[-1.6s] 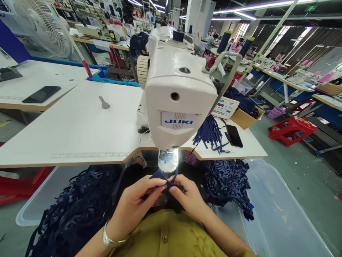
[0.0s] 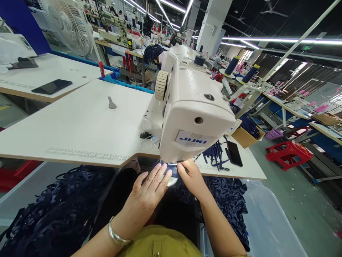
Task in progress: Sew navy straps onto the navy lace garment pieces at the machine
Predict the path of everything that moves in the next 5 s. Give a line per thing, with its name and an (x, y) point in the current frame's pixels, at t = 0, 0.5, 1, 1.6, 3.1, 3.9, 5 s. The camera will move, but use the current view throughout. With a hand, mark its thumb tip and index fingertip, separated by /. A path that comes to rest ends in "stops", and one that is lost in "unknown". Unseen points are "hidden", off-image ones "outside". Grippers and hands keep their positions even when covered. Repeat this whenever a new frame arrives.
navy lace garment piece: (176, 180) (176, 180) (175, 180) (181, 185) (177, 195) (173, 194) (176, 188)
left hand: (165, 186)/(173, 172) (165, 186)/(172, 172) (164, 185)/(169, 171) (169, 187)/(171, 174) (162, 185)/(174, 175) (161, 186)/(172, 174) (169, 209)/(178, 179)
right hand: (179, 164)/(175, 169) (179, 164)/(175, 170) (179, 163)/(175, 168) (189, 175)/(187, 174) (180, 162)/(180, 164) (178, 162)/(179, 165) (215, 143)/(212, 144)

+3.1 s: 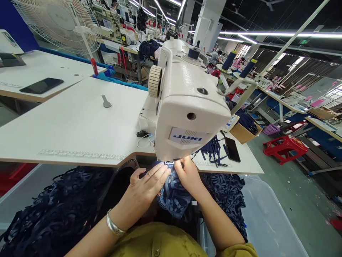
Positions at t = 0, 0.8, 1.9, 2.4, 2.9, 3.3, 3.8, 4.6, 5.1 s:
navy lace garment piece: (174, 193) (170, 192) (173, 186) (174, 178) (172, 193) (167, 181) (171, 179) (172, 175) (173, 176)
navy strap: hidden hidden (211, 144) (206, 149) (186, 161) (181, 161) (178, 163) (174, 166) hidden
left hand: (159, 184)/(171, 173) (158, 185)/(169, 172) (167, 207)/(176, 178) (174, 186)/(176, 172) (157, 190)/(172, 182) (165, 192)/(176, 183) (165, 193)/(176, 183) (167, 188)/(178, 178) (172, 184)/(177, 172)
right hand: (177, 160)/(178, 162) (176, 160)/(176, 163) (212, 140)/(210, 141) (212, 144)/(211, 148) (183, 159)/(187, 162) (177, 164)/(180, 162) (176, 162)/(179, 160) (175, 160)/(179, 163) (175, 157)/(173, 156)

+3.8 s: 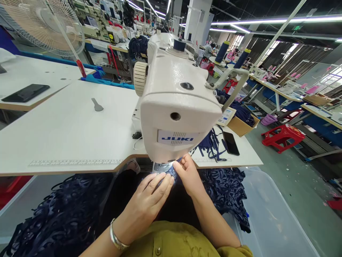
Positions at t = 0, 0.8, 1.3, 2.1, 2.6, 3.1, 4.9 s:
left hand: (164, 196)/(174, 184) (165, 190)/(176, 179) (170, 186)/(174, 173) (171, 185)/(174, 170) (170, 184)/(170, 169) (171, 185)/(174, 171) (134, 210)/(129, 215)
right hand: (173, 162)/(177, 160) (172, 160)/(176, 163) (172, 157)/(170, 157) (170, 155)/(165, 153) (169, 155)/(165, 151) (170, 155)/(163, 153) (166, 157)/(165, 149)

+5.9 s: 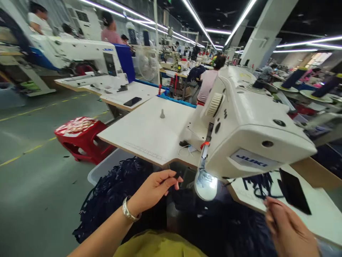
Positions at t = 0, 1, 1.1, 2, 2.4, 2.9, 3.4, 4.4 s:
navy strap: hidden (209, 211) (208, 212) (207, 203) (223, 212) (227, 223) (225, 218) (205, 179)
left hand: (178, 178)/(180, 183) (204, 210)/(203, 215) (205, 212)/(205, 216) (207, 207)/(202, 205) (209, 210)/(209, 208) (208, 211)/(216, 210) (207, 212)/(214, 210) (204, 199)/(218, 197)

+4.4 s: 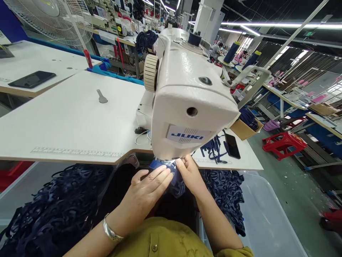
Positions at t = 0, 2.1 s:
navy lace garment piece: (174, 181) (171, 174)
left hand: (161, 186)/(174, 178) (168, 177)/(170, 166)
right hand: (176, 159)/(177, 162) (173, 152)/(170, 148)

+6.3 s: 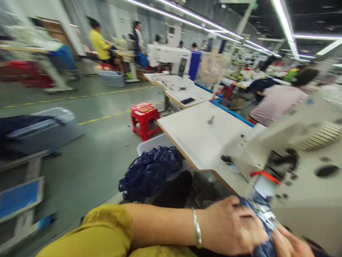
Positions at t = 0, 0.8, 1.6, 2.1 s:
navy lace garment piece: (263, 232) (266, 248) (266, 245) (265, 244)
left hand: (254, 243)/(259, 240) (261, 229)/(273, 227) (261, 230)/(269, 223) (260, 226)/(269, 222)
right hand: (263, 215)/(260, 215) (279, 225)/(278, 226) (277, 225)/(272, 220) (277, 225)/(275, 223)

